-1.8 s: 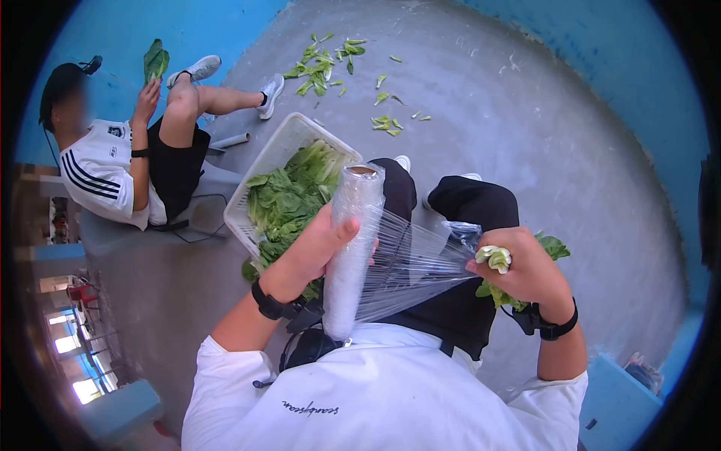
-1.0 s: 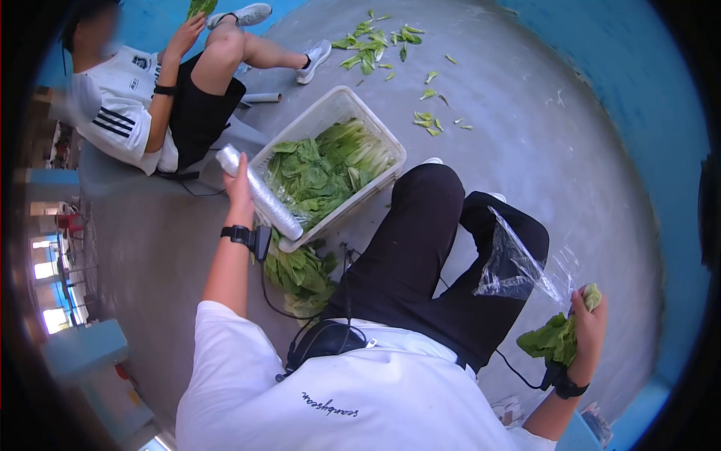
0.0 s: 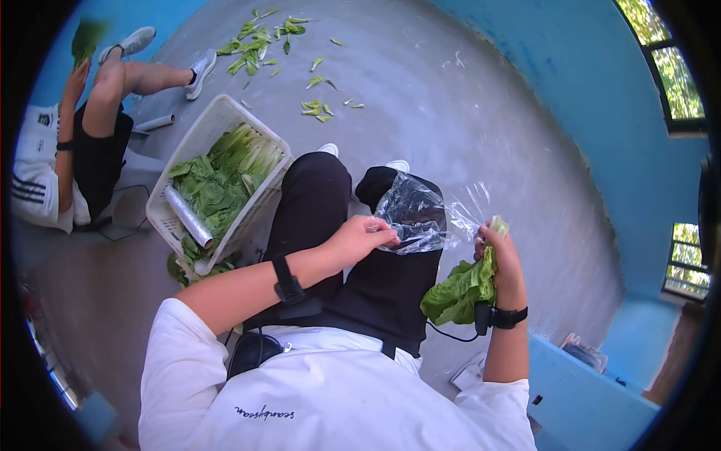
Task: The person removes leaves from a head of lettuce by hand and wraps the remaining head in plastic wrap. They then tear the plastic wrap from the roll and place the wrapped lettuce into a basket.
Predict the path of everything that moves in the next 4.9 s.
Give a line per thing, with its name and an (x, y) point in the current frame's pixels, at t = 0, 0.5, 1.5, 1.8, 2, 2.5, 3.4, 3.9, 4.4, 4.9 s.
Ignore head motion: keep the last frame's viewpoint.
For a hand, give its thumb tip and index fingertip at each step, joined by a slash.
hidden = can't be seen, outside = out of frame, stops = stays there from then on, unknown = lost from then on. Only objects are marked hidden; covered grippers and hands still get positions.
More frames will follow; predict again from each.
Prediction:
head of green lettuce: (471, 280) (469, 286) (474, 298) (472, 300) (471, 298) (472, 300) (460, 301) (478, 306) (477, 313) (470, 333)
clear sheet of plastic wrap: (425, 216) (420, 240) (426, 277) (426, 278) (426, 280) (424, 281) (414, 253) (410, 267) (420, 263) (430, 263)
left hand: (398, 231)/(398, 234) (377, 270)/(382, 268) (407, 248)/(407, 233) (414, 259)/(401, 253) (419, 262)/(407, 257) (418, 263)/(411, 262) (380, 217)/(378, 219) (374, 216)/(371, 218) (385, 217)/(382, 219) (379, 219)/(380, 224)
right hand: (485, 227)/(485, 228) (484, 238)/(477, 229) (462, 270)/(463, 270) (462, 269)/(462, 268) (459, 268)/(461, 268) (458, 270)/(461, 270) (446, 271)/(455, 273) (469, 283)/(477, 279) (472, 284)/(477, 282) (457, 311)/(456, 301)

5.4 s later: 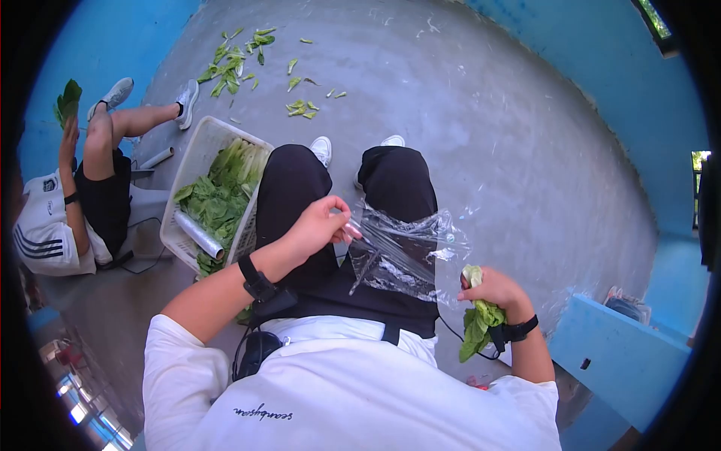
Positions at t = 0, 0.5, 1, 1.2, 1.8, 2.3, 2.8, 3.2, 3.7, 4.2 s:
head of green lettuce: (479, 312) (499, 259) (470, 246) (471, 242) (466, 235) (462, 271) (463, 269) (463, 273) (459, 272) (480, 277)
clear sheet of plastic wrap: (407, 250) (400, 259) (399, 258) (400, 252) (398, 250) (394, 251) (384, 255) (387, 259) (378, 249) (382, 239)
left hand: (350, 212)/(349, 217) (360, 233)/(363, 236) (361, 245)/(363, 252) (355, 251)/(357, 258) (391, 219)/(383, 195) (375, 219)/(366, 215) (336, 224)/(340, 204) (407, 220)/(388, 214) (393, 189)/(384, 181) (371, 161)/(371, 173)
right hand: (458, 299)/(464, 289) (479, 236)/(483, 227) (442, 227)/(449, 221) (453, 215)/(463, 213) (442, 209)/(447, 203) (418, 290)/(420, 273) (431, 295)/(422, 284) (427, 296)/(418, 286) (425, 296)/(412, 286) (447, 285)/(443, 266)

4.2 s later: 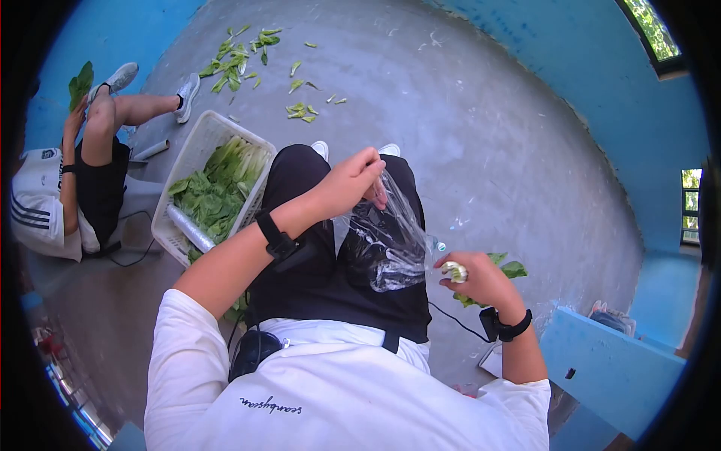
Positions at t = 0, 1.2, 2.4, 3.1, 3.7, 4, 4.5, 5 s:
head of green lettuce: (478, 278) (370, 237) (400, 267) (411, 266) (374, 224) (399, 212) (388, 224) (325, 250)
clear sheet of plastic wrap: (388, 238) (284, 191) (286, 222) (286, 222) (281, 229) (283, 228) (283, 245) (278, 245)
left hand: (382, 162)/(380, 174) (245, 187)/(238, 182) (234, 247)/(237, 239) (300, 272)/(315, 244) (291, 282)/(308, 255) (290, 286)/(307, 259) (301, 305)/(319, 274) (288, 304)/(291, 274)
right hand: (446, 285)/(442, 268) (328, 268)/(303, 242) (365, 306)/(340, 285) (355, 267)/(354, 243) (326, 227)/(327, 211) (351, 213)/(353, 196) (349, 205)/(353, 182) (296, 219)/(296, 208)

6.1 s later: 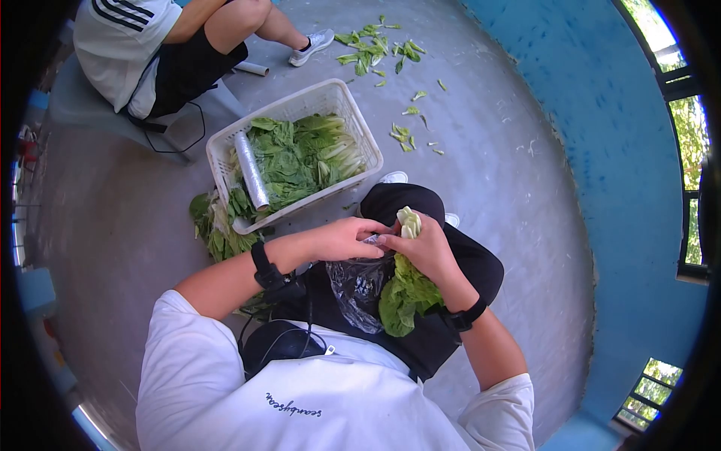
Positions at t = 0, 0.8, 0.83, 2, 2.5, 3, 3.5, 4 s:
left hand: (379, 256)/(390, 234) (397, 255)/(401, 241) (398, 255)/(400, 239) (399, 241)/(401, 223) (391, 241)/(397, 229) (386, 243)/(394, 229) (385, 239)/(390, 229) (384, 237)/(388, 226)
right hand: (381, 240)/(396, 235) (379, 237)/(401, 220) (378, 237)/(401, 219) (374, 241)/(400, 209) (377, 254)/(394, 216) (417, 232)/(427, 216) (423, 227)/(429, 228) (412, 235)/(418, 235)

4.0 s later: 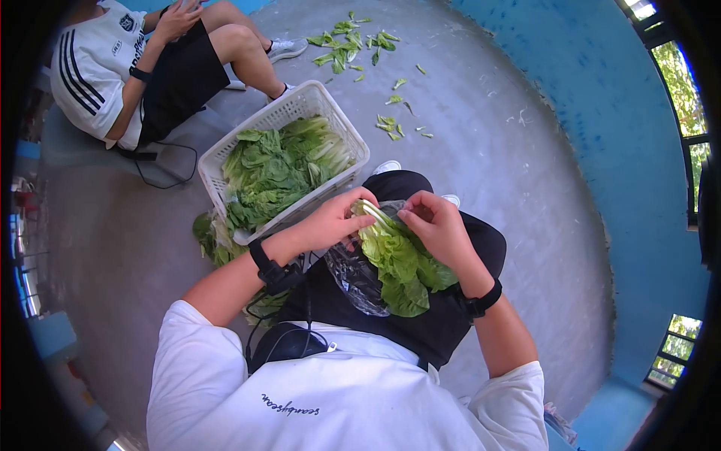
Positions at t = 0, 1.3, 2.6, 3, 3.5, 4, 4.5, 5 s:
head of green lettuce: (397, 255) (397, 260) (393, 260) (402, 262) (421, 280) (433, 297) stops
clear sheet of plastic wrap: (360, 265) (362, 275) (360, 277) (377, 272) (396, 286) (410, 285) stops
left hand: (374, 220)/(377, 209) (371, 233)/(373, 213) (364, 234)/(370, 212) (378, 234)/(386, 212) (405, 241)/(418, 221) (422, 250)/(436, 234) (425, 254)/(443, 240) (431, 257)/(449, 244)
right hand: (402, 213)/(408, 213) (424, 243)/(422, 227) (424, 256)/(424, 251) (429, 279)/(427, 275) (439, 292)/(438, 288) (446, 294)/(448, 292) (437, 289)/(453, 286) (436, 276)/(432, 264)

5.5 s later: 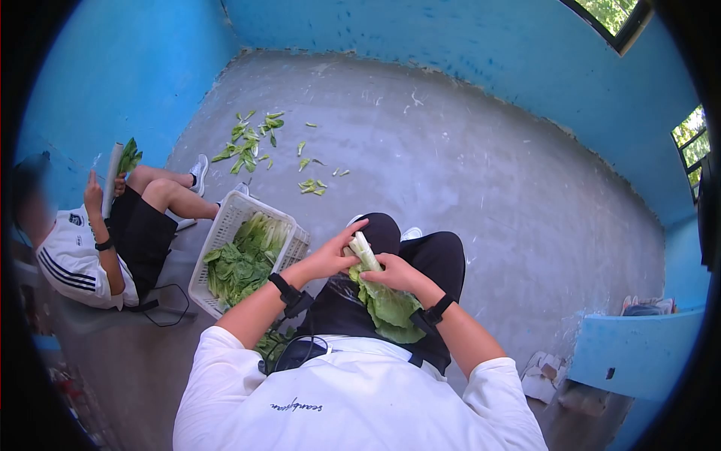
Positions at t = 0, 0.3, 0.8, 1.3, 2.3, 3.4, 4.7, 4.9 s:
head of green lettuce: (383, 289) (387, 286) (387, 283) (386, 285) (390, 273) (404, 274) (436, 262) (436, 261)
clear sheet of plastic wrap: (350, 285) (351, 271) (355, 265) (375, 259) (375, 252) (378, 252) (428, 228) (426, 230)
small lettuce leaf piece: hidden hidden hidden hidden hidden hidden (367, 222) (371, 204)
left hand: (360, 260)/(369, 226) (352, 257)/(349, 255) (348, 254)/(346, 257) (370, 255)/(380, 253) (340, 226)/(332, 218) (361, 253)/(360, 231) (361, 220)/(360, 220) (365, 210)/(366, 205)
right hand: (362, 277)/(367, 270) (371, 267)/(372, 261) (370, 265)/(374, 257) (372, 267)/(373, 256) (377, 248)/(375, 242) (393, 256)/(386, 247) (450, 232)/(437, 232) (442, 231)/(433, 229)

